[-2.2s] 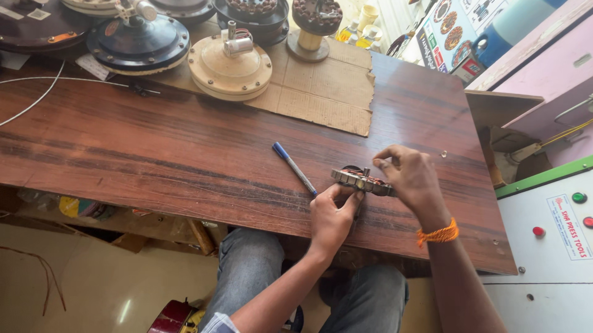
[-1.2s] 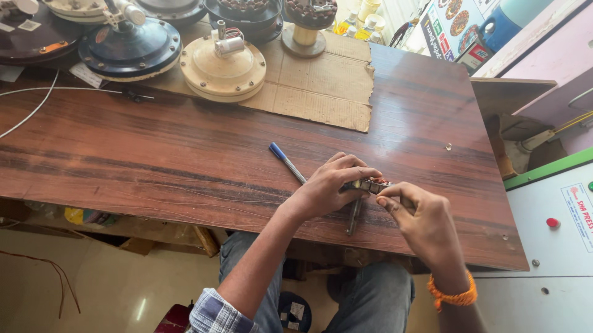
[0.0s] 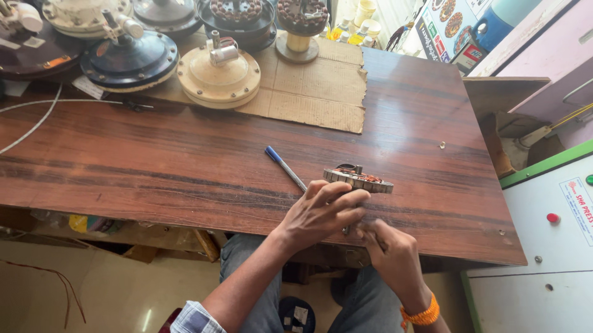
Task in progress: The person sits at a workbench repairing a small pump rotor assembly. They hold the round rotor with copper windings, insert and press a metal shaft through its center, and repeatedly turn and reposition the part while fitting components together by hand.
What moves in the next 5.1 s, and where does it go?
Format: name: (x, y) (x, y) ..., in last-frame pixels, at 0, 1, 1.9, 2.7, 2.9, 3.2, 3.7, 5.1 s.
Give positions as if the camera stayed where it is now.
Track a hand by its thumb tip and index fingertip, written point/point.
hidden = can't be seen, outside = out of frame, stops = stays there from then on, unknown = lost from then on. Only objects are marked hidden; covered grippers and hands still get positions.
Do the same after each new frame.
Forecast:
thin copper wire strand: (359, 228) (364, 160) (407, 167) (357, 220) (356, 217) hidden hidden (366, 221)
left hand: (352, 223)/(360, 214) (354, 194)/(353, 195) (363, 194)/(371, 165) (359, 193)/(374, 170) (355, 191)/(373, 169) (348, 185)/(361, 163) (347, 189)/(365, 170) (342, 219)/(347, 213)
right hand: (362, 231)/(364, 227) (368, 153)/(371, 153) (424, 164)/(423, 164) (363, 222)/(358, 217) (362, 225)/(359, 218) (360, 223)/(356, 217) (353, 216)/(348, 212) (375, 230)/(374, 223)

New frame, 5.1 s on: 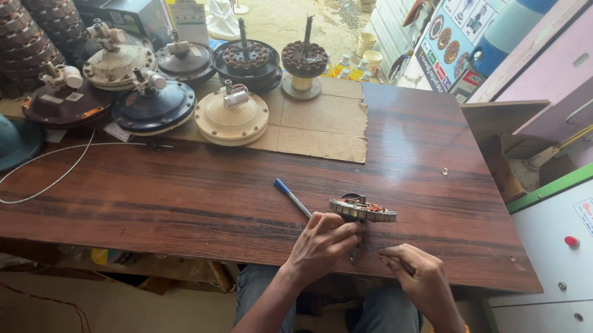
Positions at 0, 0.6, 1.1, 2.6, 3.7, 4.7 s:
round rotor with copper windings and shaft: (362, 211) (367, 208) (372, 209) stops
thin copper wire strand: (375, 248) (374, 198) (392, 192) (373, 260) (386, 186) (387, 229)
left hand: (351, 247)/(356, 241) (367, 226)/(365, 223) (374, 225)/(368, 214) (363, 248)/(376, 236) (371, 214)/(369, 211) (375, 219)/(386, 198)
right hand: (385, 258)/(384, 250) (379, 196)/(378, 192) (402, 182)/(404, 181) (378, 267)/(380, 265) (394, 176)/(395, 172) (395, 237)/(390, 229)

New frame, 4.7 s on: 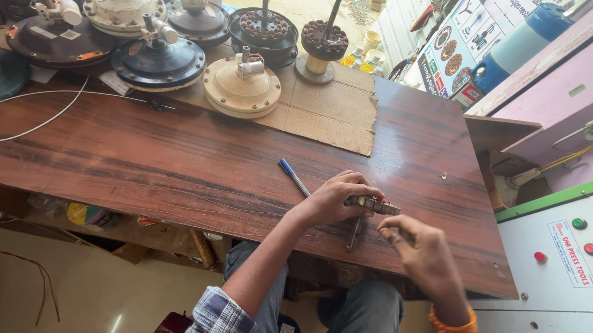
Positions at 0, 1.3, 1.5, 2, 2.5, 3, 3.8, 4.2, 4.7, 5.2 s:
round rotor with copper windings and shaft: (369, 203) (361, 197) (365, 200) (374, 207) (371, 207) (370, 204) (356, 197) (364, 199) (372, 204) (367, 204)
thin copper wire strand: (379, 225) (372, 194) (372, 187) (398, 192) (400, 211) (363, 234) (371, 205) (373, 184) (397, 189) (389, 210)
left hand: (368, 214)/(383, 195) (363, 225)/(357, 220) (362, 218)/(359, 215) (375, 220)/(381, 200) (366, 215)/(383, 196) (363, 212)/(384, 189) (360, 228)/(355, 223) (360, 213)/(361, 213) (369, 217)/(383, 192) (363, 214)/(377, 192)
right hand: (386, 233)/(382, 225) (375, 192)/(378, 190) (377, 185)/(377, 181) (409, 186)/(411, 184) (413, 215)/(409, 213) (363, 238)/(364, 234) (378, 209)/(381, 204) (378, 180)/(381, 180) (407, 182)/(410, 182) (395, 214)/(395, 211)

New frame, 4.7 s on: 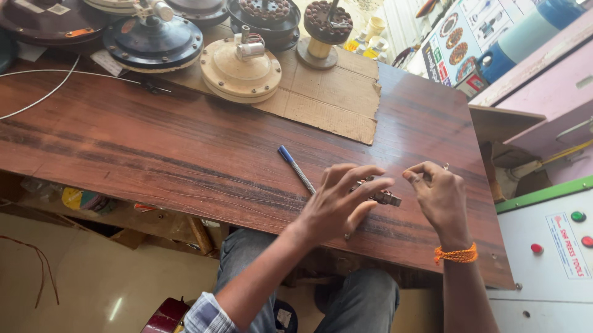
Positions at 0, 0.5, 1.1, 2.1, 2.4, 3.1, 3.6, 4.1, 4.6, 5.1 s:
round rotor with copper windings and shaft: (372, 193) (367, 193) (367, 192) (361, 188) (368, 191) (367, 193) (369, 194) (364, 190) (361, 186) (369, 188)
thin copper wire strand: (397, 179) (389, 200) (360, 222) (369, 179) (379, 178) (403, 191) (366, 221) (363, 235) (376, 199) (382, 172)
left hand: (369, 206)/(383, 182) (363, 203)/(378, 182) (358, 206)/(385, 194) (358, 204)/(359, 205) (366, 200)/(366, 199) (366, 205)/(378, 155) (367, 202)/(380, 184) (346, 222)/(367, 216) (358, 209)/(349, 205) (367, 201)/(363, 199)
right hand: (408, 172)/(411, 172) (395, 204)/(395, 201) (362, 234)/(360, 226) (375, 177)/(374, 174) (387, 173)/(388, 170) (415, 192)/(414, 190) (368, 232)/(369, 226) (366, 244)/(365, 237) (382, 204)/(388, 201) (389, 166)/(391, 164)

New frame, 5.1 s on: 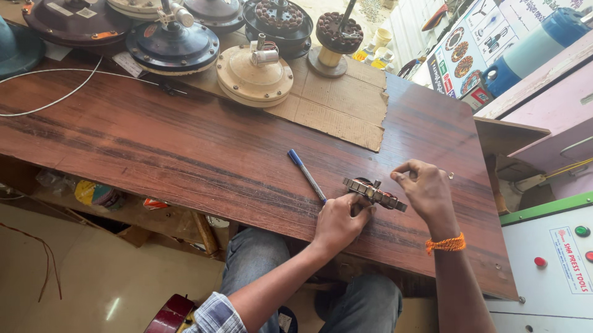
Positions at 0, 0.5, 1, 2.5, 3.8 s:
thin copper wire strand: (387, 179) (413, 189) (382, 224) (379, 181) (395, 216)
left hand: (371, 208)/(368, 205) (373, 209)/(392, 171) (371, 210)/(387, 194) (366, 207)/(364, 207) (376, 211)/(391, 193)
right hand: (394, 174)/(396, 172) (427, 188)/(428, 186) (388, 229)/(385, 225) (383, 179)/(385, 176) (402, 223)/(400, 218)

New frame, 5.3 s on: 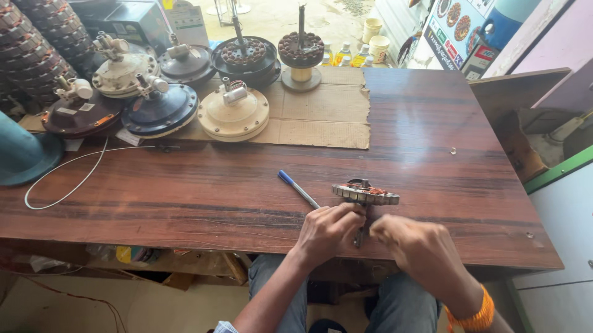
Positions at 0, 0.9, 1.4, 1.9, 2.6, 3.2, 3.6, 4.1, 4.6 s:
round rotor with copper windings and shaft: (365, 193) (373, 197) (367, 198) (372, 197) (370, 192) (380, 190) stops
thin copper wire strand: (370, 228) (386, 178) (382, 202) (368, 220) (374, 241) (384, 173) (403, 175) (416, 183) (399, 207)
left hand: (357, 226)/(360, 221) (369, 213)/(375, 191) (370, 210)/(375, 184) (368, 208)/(378, 187) (362, 229)/(370, 220) (378, 203)/(376, 201) (377, 205)/(376, 192) (387, 203)/(391, 183) (386, 202)/(389, 184)
right hand: (382, 234)/(381, 231) (395, 171)/(396, 168) (385, 203)/(388, 201) (373, 223)/(368, 219) (380, 250)/(376, 242) (386, 169)/(390, 167) (413, 167)/(417, 165) (428, 182)/(426, 178) (403, 210)/(402, 209)

